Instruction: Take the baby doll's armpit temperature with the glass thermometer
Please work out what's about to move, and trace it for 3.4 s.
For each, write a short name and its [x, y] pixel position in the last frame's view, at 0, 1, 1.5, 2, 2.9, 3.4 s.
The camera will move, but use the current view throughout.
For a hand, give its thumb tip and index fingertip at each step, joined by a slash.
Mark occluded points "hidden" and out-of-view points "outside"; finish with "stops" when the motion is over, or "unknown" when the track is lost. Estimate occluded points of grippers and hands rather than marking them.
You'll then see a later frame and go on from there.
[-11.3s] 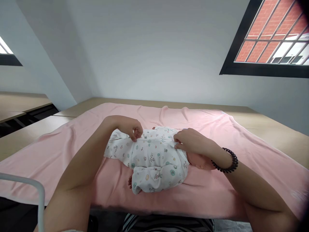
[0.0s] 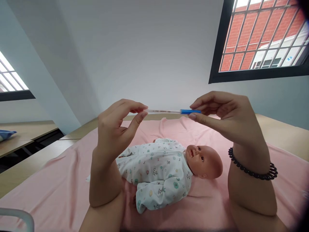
glass thermometer with blue end: [174, 111] [189, 106] [281, 70] [230, 85] [217, 82] [273, 90]
left hand: [146, 113]/[146, 113] [127, 103]/[135, 109] [127, 103]/[134, 115] [133, 103]/[135, 117] [168, 135]/[164, 139] [177, 156]/[174, 156]
right hand: [191, 117]/[193, 109] [206, 103]/[213, 99] [251, 83]/[266, 80] [222, 95]/[221, 94] [221, 88]/[225, 91] [231, 89]/[235, 91]

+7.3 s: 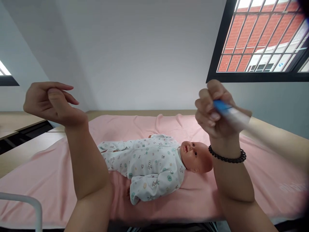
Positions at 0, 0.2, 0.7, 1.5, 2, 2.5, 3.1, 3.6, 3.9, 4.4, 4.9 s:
glass thermometer with blue end: [246, 128] [166, 111] [181, 122] [178, 138] stops
left hand: [57, 92]/[75, 90] [59, 94]/[78, 89] [100, 96]/[110, 98] [171, 155]/[167, 152] [173, 152]/[174, 150] [172, 151]/[173, 149] [171, 151]/[172, 150] [170, 152]/[170, 150] [169, 154]/[172, 153] [168, 153]/[171, 153] [157, 152]/[157, 151]
right hand: [205, 101]/[204, 106] [191, 103]/[197, 106] [186, 118]/[190, 118] [183, 128]/[182, 125] [175, 153]/[179, 149] [178, 152]/[182, 147] [179, 153]/[178, 155] [179, 151]/[179, 152] [180, 151]/[179, 154] [180, 153]/[178, 156] [173, 153]/[170, 149]

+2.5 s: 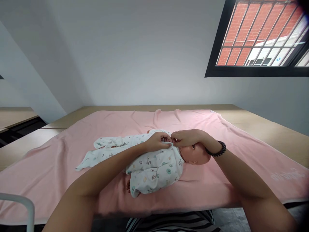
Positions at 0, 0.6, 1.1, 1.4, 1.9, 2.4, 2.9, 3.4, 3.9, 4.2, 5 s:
left hand: [171, 146]/[172, 144] [170, 146]/[170, 145] [169, 147]/[169, 145] [168, 148]/[171, 147] [167, 147]/[170, 148] [156, 146]/[157, 146] [157, 147]/[155, 147] [155, 147]/[154, 146] [153, 147]/[153, 148] [155, 147]/[152, 148] [156, 146]/[154, 146]
right hand: [177, 146]/[180, 141] [178, 147]/[177, 149] [178, 145]/[178, 147] [179, 146]/[178, 149] [179, 147]/[177, 150] [172, 147]/[169, 143] [167, 160]/[163, 158] [165, 161]/[161, 156] [164, 160]/[161, 155] [165, 162]/[163, 155] [164, 164]/[159, 151]

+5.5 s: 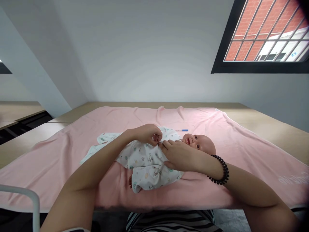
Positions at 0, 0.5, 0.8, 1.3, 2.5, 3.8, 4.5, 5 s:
left hand: [155, 144]/[157, 143] [156, 145]/[157, 145] [157, 143]/[154, 143] [156, 140]/[154, 142] [143, 143]/[144, 142] [144, 143]/[145, 145] [139, 142]/[140, 143] [134, 144]/[135, 145]
right hand: [165, 163]/[163, 150] [167, 164]/[164, 152] [170, 165]/[166, 153] [170, 166]/[167, 153] [171, 166]/[165, 152] [170, 166]/[164, 152] [181, 142]/[177, 145] [183, 142]/[184, 147]

